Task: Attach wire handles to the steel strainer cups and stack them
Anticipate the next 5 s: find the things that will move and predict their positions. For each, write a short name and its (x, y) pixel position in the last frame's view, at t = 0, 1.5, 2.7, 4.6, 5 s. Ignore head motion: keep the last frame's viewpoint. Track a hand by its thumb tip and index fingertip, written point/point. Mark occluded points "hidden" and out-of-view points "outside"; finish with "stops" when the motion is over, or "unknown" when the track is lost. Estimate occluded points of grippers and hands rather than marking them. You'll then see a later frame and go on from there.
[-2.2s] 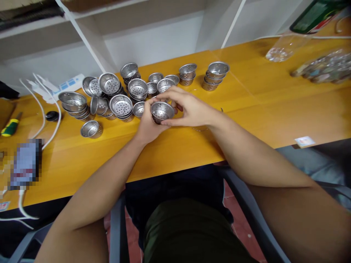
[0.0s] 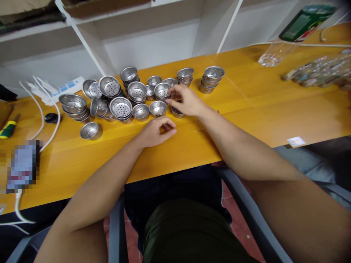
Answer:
perforated steel strainer cup: (185, 82) (161, 103) (164, 115) (161, 116) (158, 113)
perforated steel strainer cup: (185, 74) (167, 94) (207, 96) (210, 96) (210, 96)
thin curved wire handle: hidden hidden hidden (205, 89) (167, 90)
left hand: (176, 131)/(174, 129) (170, 124)/(155, 95) (174, 126)/(164, 105) (175, 127)/(164, 105) (172, 126)/(157, 103)
right hand: (161, 101)/(163, 95) (173, 109)/(167, 107) (211, 104)/(208, 100) (207, 91)/(202, 91) (160, 94)/(168, 93)

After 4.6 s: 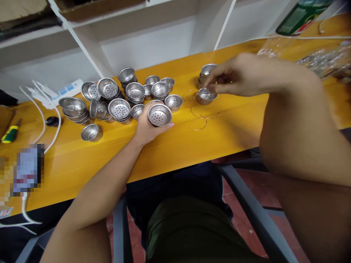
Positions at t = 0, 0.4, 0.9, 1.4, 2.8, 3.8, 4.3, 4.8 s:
perforated steel strainer cup: (160, 115) (157, 113) (155, 111) (155, 110) (154, 112) (154, 110) (153, 110) (166, 90)
thin curved wire handle: (202, 88) (164, 90) (161, 101) (161, 101) (161, 111) (161, 105) hidden hidden
left hand: (174, 126)/(162, 105) (171, 125)/(156, 103) (168, 120)/(152, 102) (168, 119)/(151, 103) (165, 123)/(154, 104) (166, 119)/(150, 102) (166, 122)/(150, 101) (171, 125)/(158, 102)
right hand: (204, 89)/(200, 90) (157, 94)/(165, 93) (159, 104)/(161, 102) (159, 104)/(160, 101) (161, 115)/(162, 110) (160, 110)/(157, 101) (159, 119)/(153, 116) (161, 104)/(160, 79)

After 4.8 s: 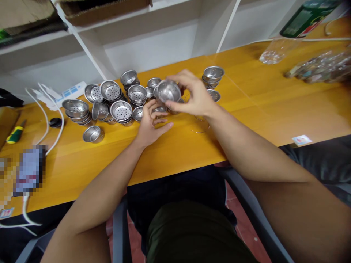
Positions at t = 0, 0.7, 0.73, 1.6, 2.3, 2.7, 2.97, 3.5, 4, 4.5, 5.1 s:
perforated steel strainer cup: (167, 92) (163, 86) stops
perforated steel strainer cup: (214, 96) (214, 96) (214, 96) (208, 97) (165, 116) (165, 117) (164, 115) (164, 116) (164, 116) (164, 115) (159, 113)
thin curved wire handle: hidden hidden hidden (212, 118) (212, 118) (212, 119) (209, 119) (212, 124) (207, 122) (202, 83) (168, 87)
left hand: (173, 127)/(159, 104) (173, 128)/(171, 121) (173, 128)/(171, 120) (173, 128)/(170, 117) (173, 127)/(164, 105) (175, 127)/(165, 107) (175, 126)/(163, 105) (176, 126)/(164, 105) (175, 126)/(164, 106) (173, 126)/(160, 105) (171, 125)/(158, 102)
right hand: (163, 106)/(162, 81) (156, 94)/(160, 76) (155, 95)/(158, 77) (199, 104)/(202, 92) (210, 116)/(206, 114) (217, 122)/(218, 124) (214, 123)/(217, 121) (221, 122)/(219, 122) (217, 131)/(217, 131) (199, 92)/(205, 91) (163, 89)/(166, 91)

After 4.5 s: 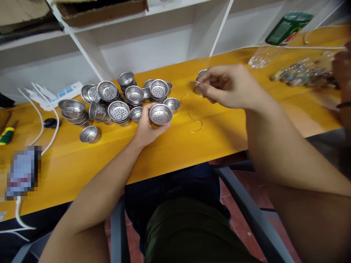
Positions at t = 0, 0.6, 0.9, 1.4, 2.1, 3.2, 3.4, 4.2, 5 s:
perforated steel strainer cup: (161, 115) (156, 112) (157, 113) (155, 112) (155, 114) (156, 114) (157, 116) (154, 114) (152, 112)
thin curved wire handle: (196, 85) (165, 89) (162, 97) (160, 102) (161, 107) (160, 107) (159, 107) (160, 114) (161, 108)
left hand: (170, 125)/(157, 106) (168, 125)/(155, 103) (166, 123)/(153, 105) (166, 121)/(152, 102) (169, 125)/(152, 107) (170, 125)/(152, 107) (170, 123)/(155, 108) (167, 126)/(154, 107) (166, 122)/(147, 101)
right hand: (194, 93)/(199, 92) (160, 90)/(163, 92) (155, 100)/(162, 97) (155, 105)/(158, 103) (157, 108)/(159, 108) (157, 110)/(157, 108) (157, 110)/(156, 108) (159, 123)/(163, 115) (160, 116)/(158, 108)

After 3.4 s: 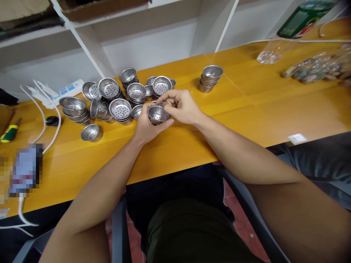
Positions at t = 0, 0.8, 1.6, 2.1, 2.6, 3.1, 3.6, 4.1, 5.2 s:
perforated steel strainer cup: (159, 114) (156, 113) (153, 111) (154, 111) (155, 111) (155, 111) (154, 110) (157, 110) (184, 63)
thin curved wire handle: (161, 105) (162, 112) (163, 106) hidden hidden hidden hidden hidden hidden
left hand: (172, 122)/(157, 106) (170, 125)/(156, 105) (168, 120)/(149, 99) (170, 122)/(150, 99) (170, 122)/(150, 100) (172, 122)/(152, 101) (169, 122)/(149, 99) (172, 121)/(152, 101) (173, 127)/(169, 118)
right hand: (159, 108)/(158, 106) (161, 122)/(165, 113) (162, 114)/(161, 106) (158, 122)/(152, 117) (161, 121)/(159, 113) (161, 117)/(160, 111) (158, 119)/(155, 117) (161, 115)/(160, 110) (177, 78)/(181, 72)

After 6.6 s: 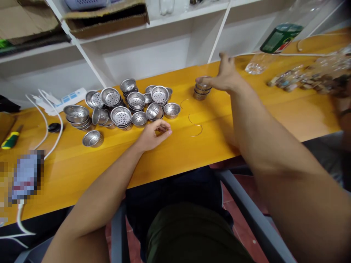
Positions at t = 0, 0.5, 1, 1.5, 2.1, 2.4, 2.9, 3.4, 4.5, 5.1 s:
stack of steel strainer cups: (202, 91) (184, 102) (164, 124) (163, 128) (162, 128) (162, 128) (163, 128) (164, 128) (165, 130) (163, 124)
perforated steel strainer cup: (205, 82) (191, 92) (168, 117) (169, 119) (171, 121) (172, 121) (173, 121) (174, 119) (173, 125) (197, 104)
left hand: (172, 132)/(169, 129) (176, 135)/(163, 112) (176, 134)/(165, 116) (176, 140)/(171, 117) (176, 140)/(171, 124) (175, 140)/(172, 125) (176, 139)/(173, 126) (177, 136)/(173, 122) (178, 143)/(172, 126) (175, 136)/(164, 113)
right hand: (194, 85)/(210, 59) (182, 114)/(185, 90) (158, 129)/(161, 113) (161, 134)/(160, 117) (163, 136)/(161, 118) (164, 137)/(162, 118) (166, 136)/(163, 118) (164, 130)/(162, 116) (165, 134)/(159, 120) (190, 114)/(193, 100)

